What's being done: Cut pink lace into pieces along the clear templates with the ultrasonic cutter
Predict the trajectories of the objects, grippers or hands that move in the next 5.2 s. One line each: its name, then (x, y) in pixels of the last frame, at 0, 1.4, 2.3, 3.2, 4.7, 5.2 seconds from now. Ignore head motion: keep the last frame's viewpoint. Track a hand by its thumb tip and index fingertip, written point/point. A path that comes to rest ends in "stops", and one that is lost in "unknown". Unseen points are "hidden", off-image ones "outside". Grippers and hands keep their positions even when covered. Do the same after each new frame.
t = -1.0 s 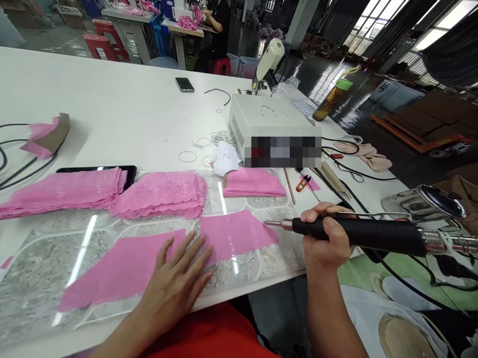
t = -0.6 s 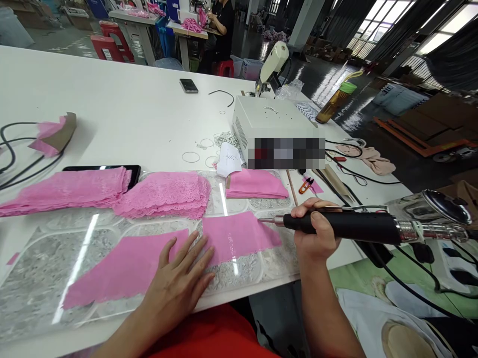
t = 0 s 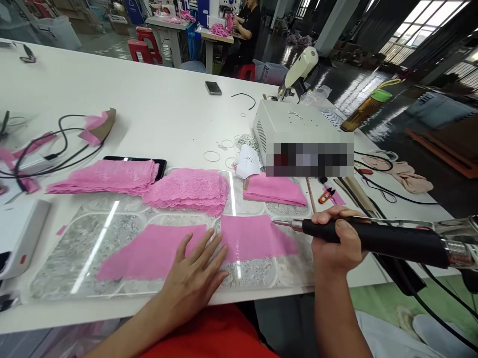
black ultrasonic cutter handpiece: (381, 239) (334, 224) (301, 229) (308, 239) hidden hidden
left hand: (227, 270)/(230, 251) (225, 279)/(229, 258) (225, 286)/(227, 264) (225, 292)/(230, 268) (240, 309)/(240, 300) (296, 261)/(293, 267)
right hand: (336, 223)/(342, 218) (298, 212)/(302, 208) (264, 219)/(269, 214) (272, 232)/(275, 224) unknown

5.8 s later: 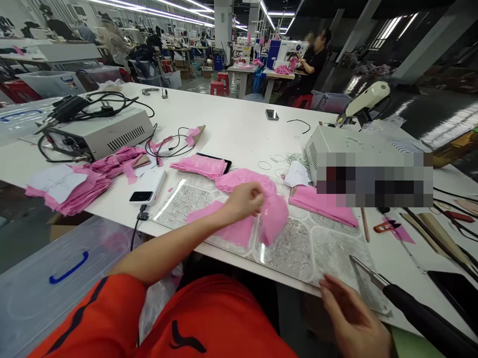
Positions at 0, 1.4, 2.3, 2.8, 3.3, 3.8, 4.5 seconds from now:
layered pink lace panel: (273, 216) (227, 226) (200, 166) hidden hidden hidden hidden
sheer pink lace piece: hidden hidden hidden (240, 180) (239, 180) (238, 180) (208, 211)
left hand: (263, 198)/(265, 201) (190, 226)/(195, 225) (179, 160)/(178, 164) (225, 184)/(224, 186) (225, 175)/(225, 181) (218, 176)/(220, 181) (205, 189)/(209, 191)
right hand: (319, 288)/(323, 278) (246, 246)/(242, 245) (218, 167)/(216, 169) (250, 190)/(248, 187) (249, 188)/(248, 186) (256, 187)/(249, 184) (242, 195)/(236, 193)

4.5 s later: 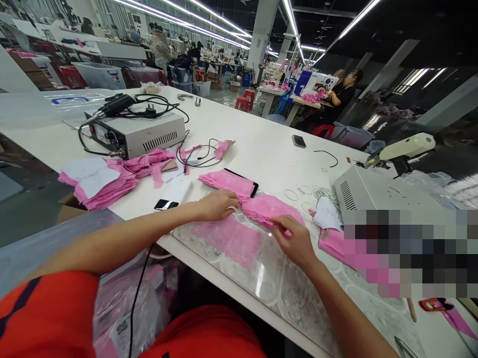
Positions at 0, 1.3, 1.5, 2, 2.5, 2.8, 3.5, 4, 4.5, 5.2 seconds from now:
sheer pink lace piece: hidden (260, 205) (258, 202) (307, 202) (319, 285) (326, 296) (329, 297) (329, 297) (329, 297) hidden
plain pink mesh piece: hidden hidden hidden hidden hidden hidden (353, 244) (351, 242) (361, 250) (339, 298)
left hand: (234, 210)/(236, 214) (253, 199)/(255, 203) (258, 197)/(257, 199) (293, 209)/(289, 208) (284, 271)/(286, 275) (294, 286)/(306, 287) (339, 240)/(338, 232) (340, 235)/(335, 230) (334, 246)/(330, 248) (306, 289)/(301, 296)
right hand: (274, 227)/(267, 223) (261, 209)/(261, 203) (261, 200)/(257, 200) (328, 201)/(327, 200) (370, 327)/(368, 322) (372, 337)/(369, 329) (382, 261)/(374, 255) (366, 260)/(361, 250) (374, 273)/(366, 267) (384, 348)/(375, 336)

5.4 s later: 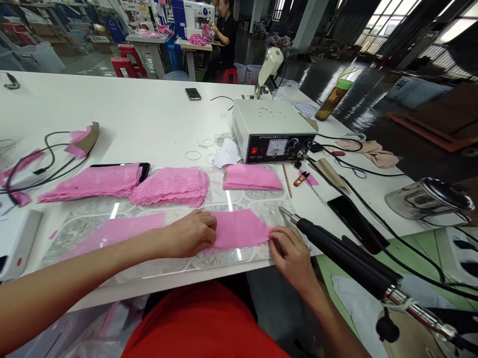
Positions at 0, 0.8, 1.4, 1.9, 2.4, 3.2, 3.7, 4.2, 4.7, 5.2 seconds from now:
plain pink mesh piece: (239, 228) (230, 222) (232, 222) (231, 222) (232, 221) (238, 234) (243, 236) stops
plain pink mesh piece: hidden hidden hidden hidden hidden (174, 230) (129, 254) (91, 263) (111, 255) (105, 257)
left hand: (212, 242)/(207, 250) (263, 234)/(265, 241) (263, 232)/(262, 241) (266, 237)/(265, 239) (266, 233)/(265, 239) (172, 206)/(164, 215) (127, 221)/(126, 230) (78, 270)/(83, 272) (106, 255)/(101, 254) (81, 256)/(96, 249)
right hand: (274, 241)/(269, 237) (279, 239)/(274, 237) (283, 240)/(279, 236) (283, 240)/(278, 236) (280, 239)/(276, 234) (262, 248)/(261, 243) (192, 249)/(192, 253) (163, 254)/(164, 259) (167, 221)/(169, 222) (165, 218)/(164, 220)

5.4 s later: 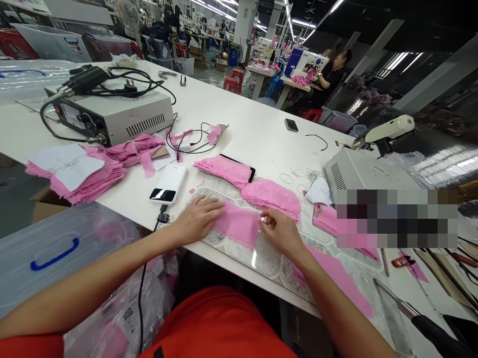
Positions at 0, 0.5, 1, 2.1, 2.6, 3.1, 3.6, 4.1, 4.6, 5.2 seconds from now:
black ultrasonic cutter handpiece: (439, 338) (439, 338) (439, 338) (439, 338) (439, 338) (439, 338) (439, 338) (439, 338) (439, 338) outside
plain pink mesh piece: (236, 224) (236, 224) (237, 225) (236, 226) (238, 209) stops
left hand: (215, 217)/(225, 215) (216, 218)/(228, 214) (218, 215)/(228, 211) (215, 213)/(224, 210) (233, 227)/(245, 221) (283, 247)/(297, 246) (297, 261)/(310, 257) (313, 273)/(330, 271) (342, 289)/(360, 292) (343, 295)/(357, 295)
right hand: (262, 222)/(259, 219) (255, 240)/(249, 234) (255, 248)/(247, 247) (254, 253)/(249, 252) (282, 260)/(278, 254) (422, 349)/(422, 345) (387, 330)/(390, 316) (379, 319)/(380, 305) unknown

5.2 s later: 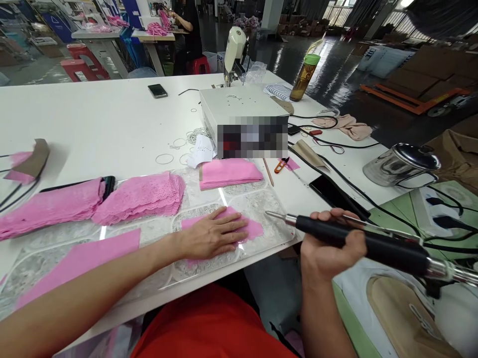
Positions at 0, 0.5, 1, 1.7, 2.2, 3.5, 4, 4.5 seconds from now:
black ultrasonic cutter handpiece: (362, 245) (366, 261) (371, 261) (366, 259) (367, 258) (324, 246) (315, 252) (305, 258)
left hand: (235, 248)/(249, 235) (236, 250)/(250, 235) (236, 250)/(250, 235) (237, 251)/(250, 235) (236, 251)/(249, 236) (182, 267)/(198, 261) (185, 269)/(195, 267) (174, 266)/(197, 263)
right hand: (349, 229)/(339, 216) (349, 245)/(338, 234) (356, 251)/(344, 234) (349, 246)/(340, 232) (343, 244)/(336, 236) (334, 230)/(334, 223) unknown

